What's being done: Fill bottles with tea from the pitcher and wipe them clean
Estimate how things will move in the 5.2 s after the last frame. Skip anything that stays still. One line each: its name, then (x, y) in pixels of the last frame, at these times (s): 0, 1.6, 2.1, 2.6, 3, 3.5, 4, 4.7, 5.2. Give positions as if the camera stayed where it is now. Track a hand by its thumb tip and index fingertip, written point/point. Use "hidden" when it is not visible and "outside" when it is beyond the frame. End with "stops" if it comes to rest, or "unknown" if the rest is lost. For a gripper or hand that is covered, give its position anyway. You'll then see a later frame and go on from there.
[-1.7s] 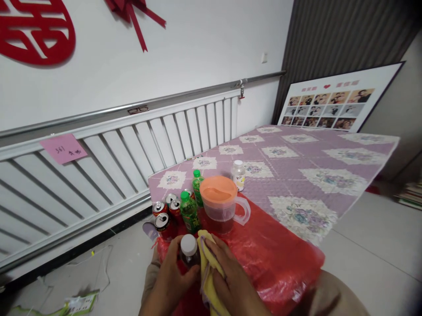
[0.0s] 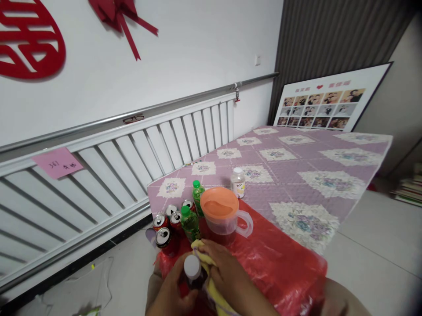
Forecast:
yellow cloth: (212, 277) (216, 285) (211, 280) (216, 285) (209, 278) (216, 284) (210, 281) (216, 282) (214, 280)
right hand: (215, 269)/(196, 246) (219, 287)/(212, 260) (215, 288)/(203, 256) (218, 284)/(209, 256) (211, 271)/(195, 246) (217, 281)/(206, 255) (214, 281)/(204, 252) (221, 289)/(212, 259) (212, 263)/(197, 243)

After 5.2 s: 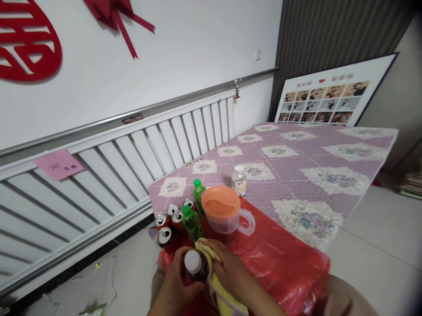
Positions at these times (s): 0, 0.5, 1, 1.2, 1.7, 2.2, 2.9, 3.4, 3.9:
left hand: (202, 283)/(194, 251) (199, 284)/(192, 251) (199, 283)/(192, 254) (200, 287)/(195, 253) (199, 288)/(194, 255) (197, 290)/(193, 254) (199, 290)/(193, 255) (192, 288)/(190, 245) (200, 284)/(196, 256)
right hand: (214, 262)/(199, 242) (218, 278)/(211, 253) (220, 294)/(205, 263) (215, 271)/(199, 247) (219, 284)/(206, 255) (214, 270)/(203, 247) (214, 286)/(207, 256) (219, 287)/(214, 260) (220, 294)/(210, 262)

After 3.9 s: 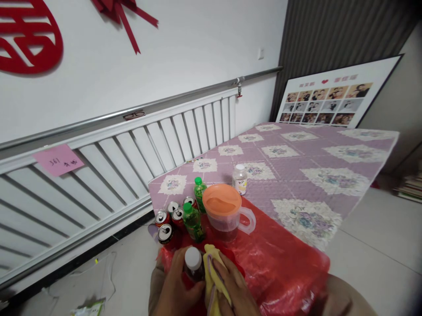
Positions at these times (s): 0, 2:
left hand: (200, 279)/(196, 252) (191, 295)/(199, 252)
right hand: (219, 290)/(210, 258) (211, 259)/(198, 245)

